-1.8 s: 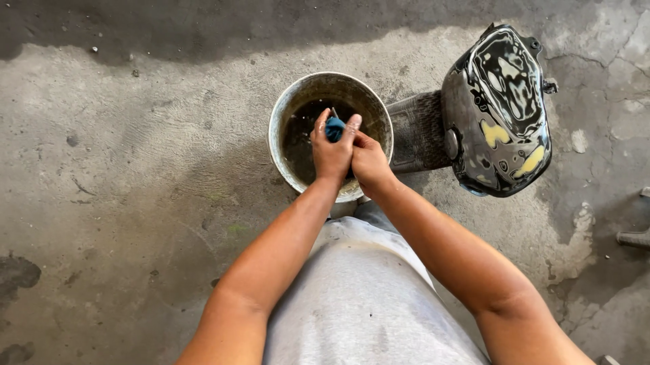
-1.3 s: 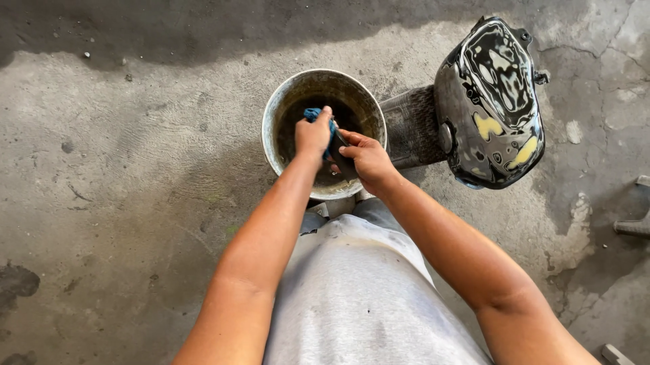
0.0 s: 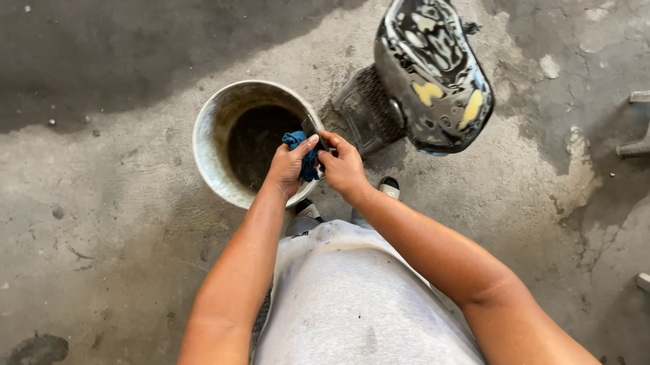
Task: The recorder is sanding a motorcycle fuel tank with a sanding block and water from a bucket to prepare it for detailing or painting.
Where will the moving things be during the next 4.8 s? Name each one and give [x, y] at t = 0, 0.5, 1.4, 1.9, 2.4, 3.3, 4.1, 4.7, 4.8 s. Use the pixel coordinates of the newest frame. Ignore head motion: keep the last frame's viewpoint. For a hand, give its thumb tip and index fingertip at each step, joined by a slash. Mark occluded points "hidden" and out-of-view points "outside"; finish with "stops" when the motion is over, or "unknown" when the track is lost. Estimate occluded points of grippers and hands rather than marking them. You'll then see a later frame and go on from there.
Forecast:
blue cloth rag: [303, 152] [424, 116] [509, 36] outside outside outside stops
dark gray sanding block: [318, 140] [481, 100] [455, 74] [412, 69] [431, 18] [456, 16] [459, 5] outside outside
left hand: [314, 137]/[315, 139] [428, 107]/[417, 105] [455, 64]/[463, 70] [418, 69]/[404, 65] [433, 21]/[422, 12] [456, 30]/[453, 19] [460, 17]/[458, 6] [442, 4]/outside outside
right hand: [318, 153]/[316, 133] [482, 110]/[481, 94] [502, 56]/[506, 33] outside [483, 14]/[464, 4] [477, 7]/outside stops

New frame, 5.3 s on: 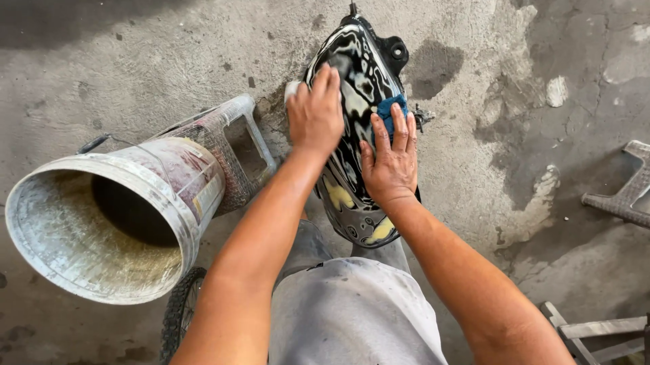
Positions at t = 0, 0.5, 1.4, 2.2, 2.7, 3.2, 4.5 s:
blue cloth rag: [392, 112] [389, 115] [383, 112] [381, 117] [380, 116] [382, 117] [380, 121]
dark gray sanding block: [334, 71] [337, 88] [339, 67] [324, 52] [319, 55] [326, 56] [317, 82]
left hand: [335, 95]/[333, 72] [333, 111]/[333, 89] [337, 88]/[336, 66] [326, 73]/[324, 54] [324, 83]/[323, 64] [327, 84]/[325, 66] [316, 102]/[314, 83]
right hand: [363, 145]/[373, 117] [362, 146]/[371, 118] [364, 146]/[365, 122] [362, 148]/[365, 125] [364, 147]/[365, 125] [363, 148]/[365, 126] [363, 151]/[364, 130]

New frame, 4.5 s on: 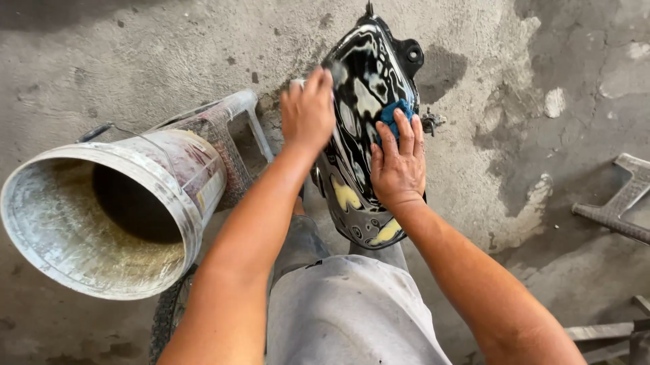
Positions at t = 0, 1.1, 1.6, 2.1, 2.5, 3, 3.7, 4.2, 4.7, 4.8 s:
dark gray sanding block: [331, 73] [323, 88] [316, 99] [319, 123] [317, 81] [318, 77] [341, 170] [341, 174] [336, 162] [328, 138]
left hand: [330, 93]/[329, 74] [331, 111]/[323, 90] [325, 121]/[316, 101] [330, 146]/[320, 125] [326, 101]/[317, 81] [328, 97]/[317, 76] [351, 188]/[342, 165] [348, 187]/[340, 165] [346, 182]/[338, 160] [339, 154]/[331, 135]

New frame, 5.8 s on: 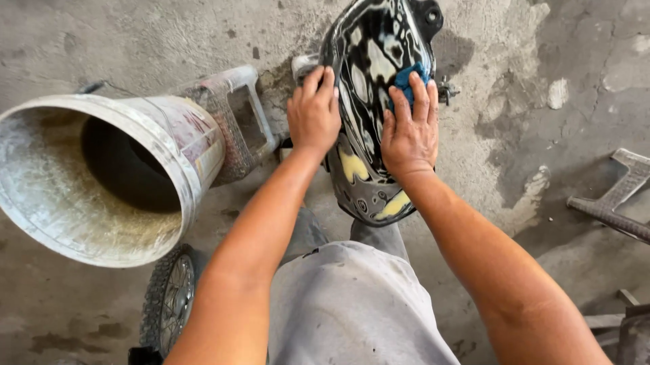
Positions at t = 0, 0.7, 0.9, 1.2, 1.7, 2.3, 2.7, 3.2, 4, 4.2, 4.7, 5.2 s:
blue cloth rag: [409, 82] [411, 83] [408, 84] [408, 83] [407, 82] [407, 85] [406, 87] [407, 87] [401, 91] [403, 93] [327, 141] outside
dark gray sanding block: [329, 69] [360, 149] [337, 80] [362, 154] [342, 136] [328, 82] [337, 144] [332, 121] [323, 83] [325, 103] [284, 143] [266, 169]
left hand: [337, 101]/[333, 79] [354, 165]/[353, 142] [335, 104]/[334, 83] [354, 169]/[359, 152] [348, 157]/[343, 137] [339, 101]/[330, 83] [348, 151]/[340, 128] [345, 141]/[336, 119] [333, 101]/[325, 80] [338, 120]/[329, 98] [288, 146]/[280, 128] [273, 167]/[267, 150]
right hand: [389, 112]/[392, 90] [391, 115]/[393, 93] [390, 114]/[391, 93] [392, 114]/[390, 93] [391, 115]/[391, 93] [390, 117]/[389, 96] [388, 119]/[388, 97] [388, 117]/[388, 95] [385, 121]/[385, 100] [386, 122]/[386, 101] [334, 169]/[323, 154] [324, 11]/outside

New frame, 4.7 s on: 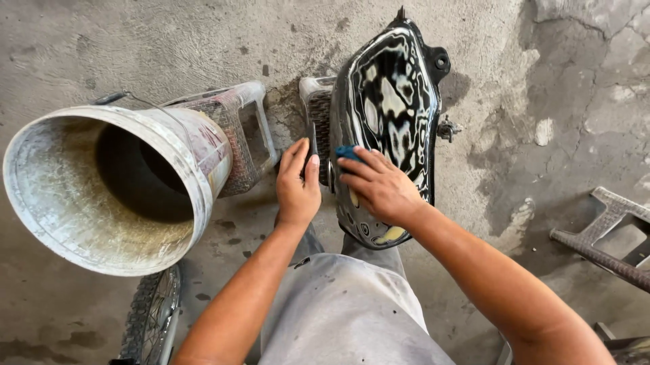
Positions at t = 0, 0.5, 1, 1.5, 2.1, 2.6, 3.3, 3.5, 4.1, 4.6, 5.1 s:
blue cloth rag: [349, 156] [380, 5] [374, 53] [367, 170] [302, 267] [168, 257] [203, 133] [188, 154] [122, 250] [139, 204] [146, 208]
dark gray sanding block: [310, 154] [289, 177] [278, 181] [287, 193] [221, 282] [151, 259] [103, 228] [113, 219] [167, 189] [122, 221] [130, 240]
left hand: [315, 157]/[307, 139] [297, 175]/[290, 159] [288, 183]/[282, 166] [284, 199]/[285, 184] [219, 291]/[232, 276] [148, 261]/[153, 246] [101, 234]/[108, 216] [110, 224]/[116, 204] [165, 213]/[173, 197] [129, 233]/[136, 214] [130, 247]/[139, 226]
right hand: [354, 183]/[344, 168] [360, 37]/[366, 20] [374, 93]/[355, 75] [360, 185]/[358, 168] [303, 276]/[307, 253] [163, 257]/[164, 233] [205, 172]/[201, 144] [213, 192]/[215, 181] [120, 251]/[136, 227] [113, 191]/[137, 181] [128, 198]/[154, 199]

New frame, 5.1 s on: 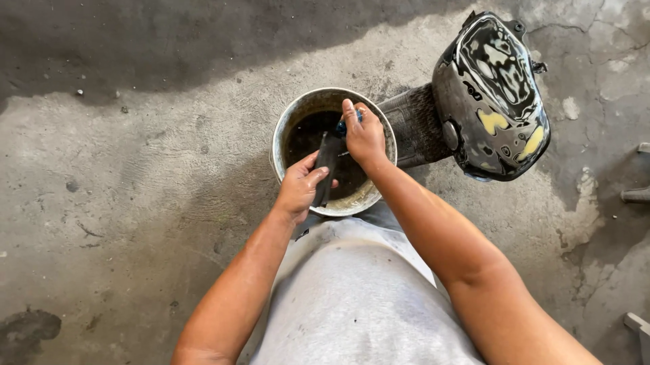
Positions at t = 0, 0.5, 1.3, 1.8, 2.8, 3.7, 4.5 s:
blue cloth rag: [348, 122] [307, 147] [514, 101] [523, 62] outside [554, 47] [560, 46]
dark gray sanding block: [326, 166] [313, 190] [380, 146] [485, 107] [476, 106] [522, 40] [522, 18]
left hand: [329, 169]/[333, 151] [315, 171]/[321, 158] [385, 145]/[388, 133] [492, 111]/[483, 99] [479, 110]/[468, 103] [517, 53]/[518, 44] [520, 37]/[521, 23]
right hand: [347, 101]/[348, 120] [289, 142]/[306, 142] [508, 96]/[514, 88] [514, 81]/[503, 64] [509, 0]/outside [541, 62]/[543, 45] [546, 60]/[549, 41]

